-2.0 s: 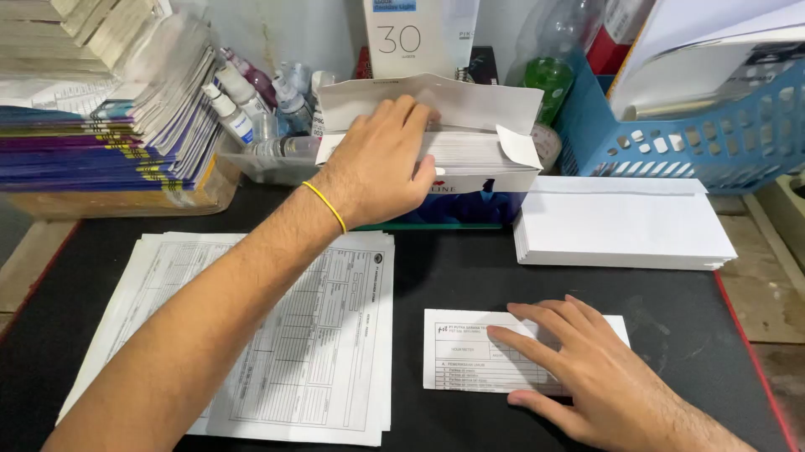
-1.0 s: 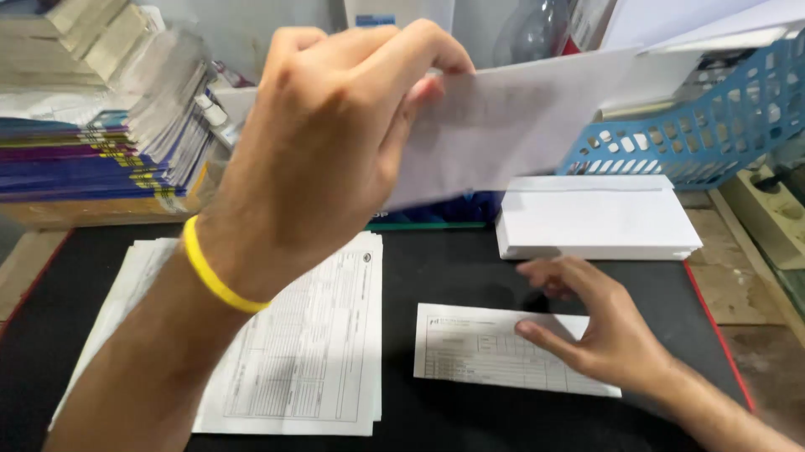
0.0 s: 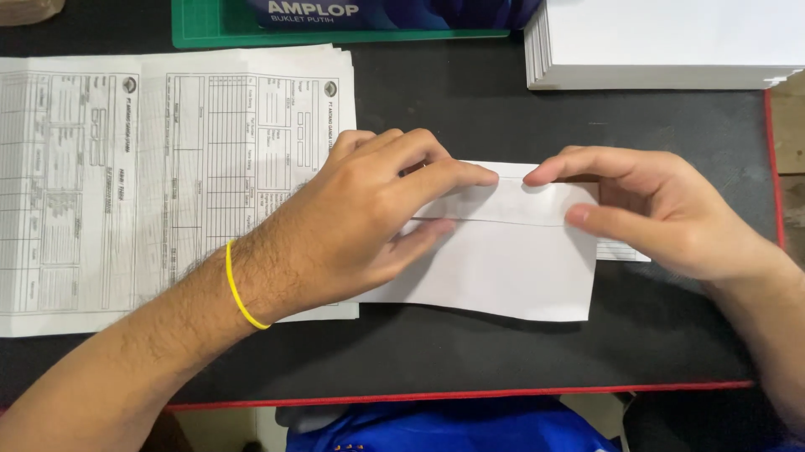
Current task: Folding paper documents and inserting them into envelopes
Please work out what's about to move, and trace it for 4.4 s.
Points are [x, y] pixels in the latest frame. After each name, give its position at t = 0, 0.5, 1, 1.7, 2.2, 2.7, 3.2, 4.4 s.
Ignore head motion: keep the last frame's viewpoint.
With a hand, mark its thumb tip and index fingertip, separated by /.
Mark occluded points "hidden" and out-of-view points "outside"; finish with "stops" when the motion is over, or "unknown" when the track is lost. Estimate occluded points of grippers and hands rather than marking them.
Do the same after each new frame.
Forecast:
white envelope with patterned flap lining: [450, 244] [443, 251] [415, 270] [399, 309] [405, 319] [382, 277] [389, 278] [412, 286]
narrow folded printed form: [616, 251] [616, 251] [616, 251] [533, 227] [575, 139] [526, 185] [526, 191] [519, 219]
left hand: [447, 229]/[488, 179] [468, 191]/[461, 182] [422, 158]/[427, 197] [439, 198]/[446, 229] [448, 200]/[461, 238] [457, 233]/[449, 272] [498, 306]/[456, 268] [512, 309]/[473, 284]
right hand: [570, 211]/[532, 183] [564, 231]/[533, 182] [574, 274]/[527, 197] [553, 236]/[570, 174] [629, 137]/[652, 113] [562, 180]/[573, 156] [557, 183]/[560, 154] [544, 213]/[518, 157]

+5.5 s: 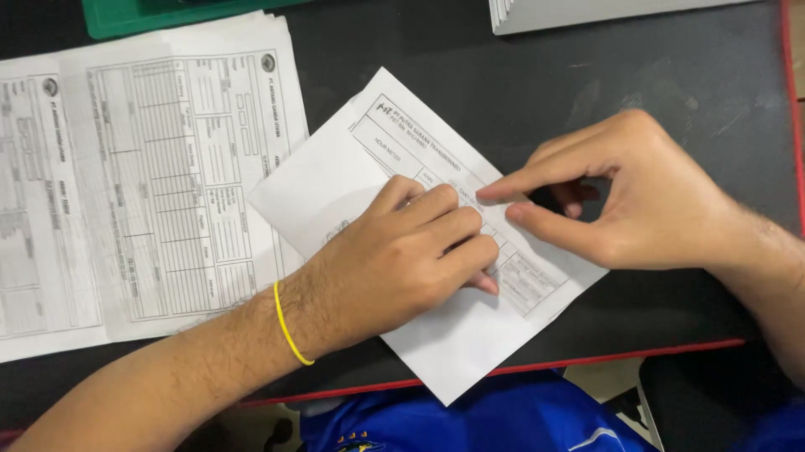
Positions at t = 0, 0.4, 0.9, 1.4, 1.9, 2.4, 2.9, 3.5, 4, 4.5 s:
white envelope with patterned flap lining: [415, 251] [406, 257] [420, 263] [442, 264] [388, 198] [409, 186] [427, 193] [611, 56] outside outside
narrow folded printed form: [468, 207] [452, 197] [389, 153] hidden hidden hidden hidden hidden hidden hidden
left hand: [511, 259]/[458, 260] [513, 289]/[460, 267] [520, 290]/[468, 280] [535, 299]/[495, 268] [481, 218]/[426, 212] [380, 146]/[347, 81] [405, 238]/[379, 157] [549, 185]/outside outside outside
right hand: [506, 213]/[478, 200] [501, 224]/[473, 208] [480, 231]/[469, 223] [514, 250]/[477, 241] [530, 198]/[494, 113] [526, 162]/[513, 158] [517, 175]/[505, 140] outside outside outside

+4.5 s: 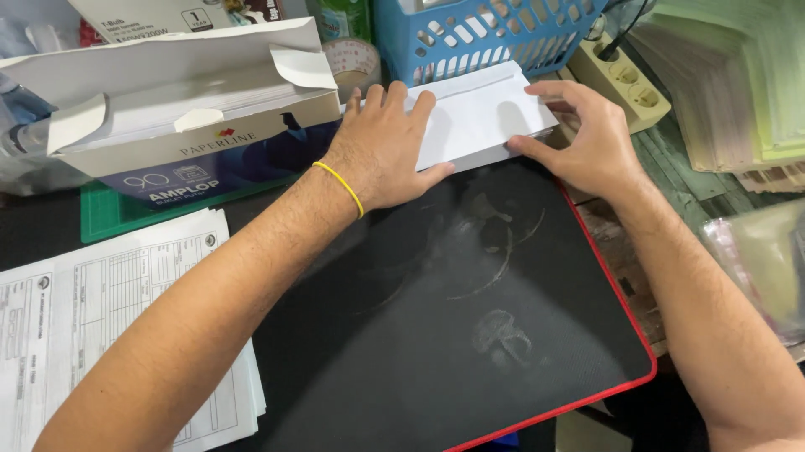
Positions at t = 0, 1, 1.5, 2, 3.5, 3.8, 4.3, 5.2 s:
printed form sheet with round logos: [57, 364] [57, 364] [57, 364] [61, 371] [324, 298] [441, 368] [455, 383] [494, 434]
left hand: [454, 170]/[425, 102] [399, 302]/[396, 244] outside/[111, 405] outside outside outside outside/[286, 451] outside/[272, 443]
right hand: [510, 140]/[528, 91] [504, 142]/[514, 105] [416, 199]/[411, 180] [290, 325]/[261, 306] [428, 246]/[407, 192] [583, 249]/[541, 252] [649, 342]/[608, 316] [659, 301]/[639, 303]

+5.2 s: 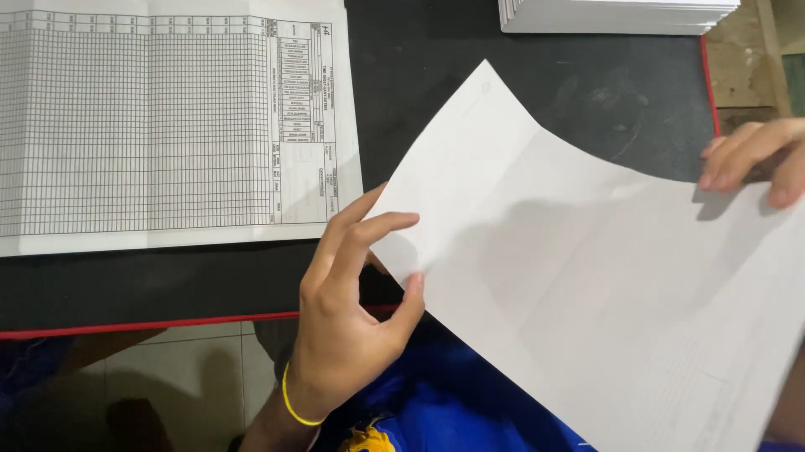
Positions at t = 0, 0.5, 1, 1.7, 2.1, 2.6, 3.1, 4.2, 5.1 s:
printed form sheet with round logos: [597, 282] [531, 222] [507, 250] [496, 270] [492, 255] [497, 254] [491, 260] [485, 192] [516, 129]
left hand: [411, 271]/[408, 226] [433, 284]/[438, 266] [480, 256]/[428, 157] [449, 228]/[444, 163] [449, 225]/[444, 163] [450, 226]/[449, 166] [448, 228]/[453, 170] [353, 209]/[342, 174] [408, 104]/[412, 62]
right hand: [804, 199]/[771, 202] [565, 111]/[562, 113] [493, 140]/[493, 147] [483, 179]/[466, 165] [485, 179]/[466, 161] [477, 175]/[469, 168] [476, 178]/[472, 173] [587, 59]/[586, 52] [601, 91]/[601, 78]

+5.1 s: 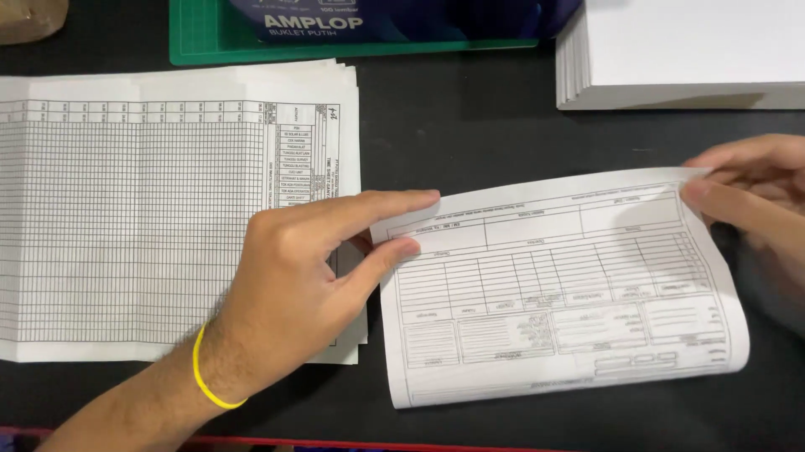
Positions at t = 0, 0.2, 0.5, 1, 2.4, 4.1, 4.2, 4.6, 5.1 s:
printed form sheet with round logos: [560, 289] [548, 290] [535, 287] [550, 280] [535, 282] [508, 252] [530, 286] [538, 285] [546, 278]
left hand: [418, 248]/[427, 198] [410, 236]/[419, 191] [412, 233]/[423, 200] [422, 229]/[432, 193] [376, 277]/[409, 192] [400, 224]/[401, 186] [409, 230]/[411, 190] [412, 222]/[414, 190] [420, 206]/[439, 175]
right hand: [689, 186]/[692, 167] [684, 194]/[684, 182] [664, 200]/[669, 170] [659, 190]/[644, 169] [655, 188]/[653, 168] unknown

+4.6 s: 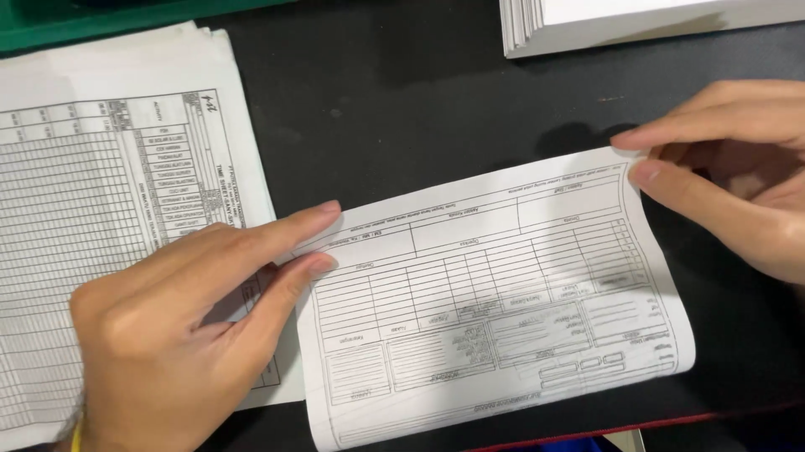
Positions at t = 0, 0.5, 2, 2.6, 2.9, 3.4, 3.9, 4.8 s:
printed form sheet with round logos: [488, 299] [498, 285] [493, 330] [485, 328] [483, 327] [479, 314] [469, 316] [474, 286]
left hand: [327, 250]/[318, 214] [330, 232]/[340, 199] [366, 365]/[356, 287] [420, 318]/[352, 296] [448, 358]/[358, 286] [458, 404]/[359, 281] [450, 407]/[347, 293] [434, 407]/[347, 286]
right hand: [632, 165]/[617, 146] [640, 152]/[622, 128] [539, 303]/[600, 244] [436, 345]/[603, 324] [452, 382]/[615, 334] [451, 420]/[589, 318] [507, 422]/[605, 323] [618, 355]/[593, 179]

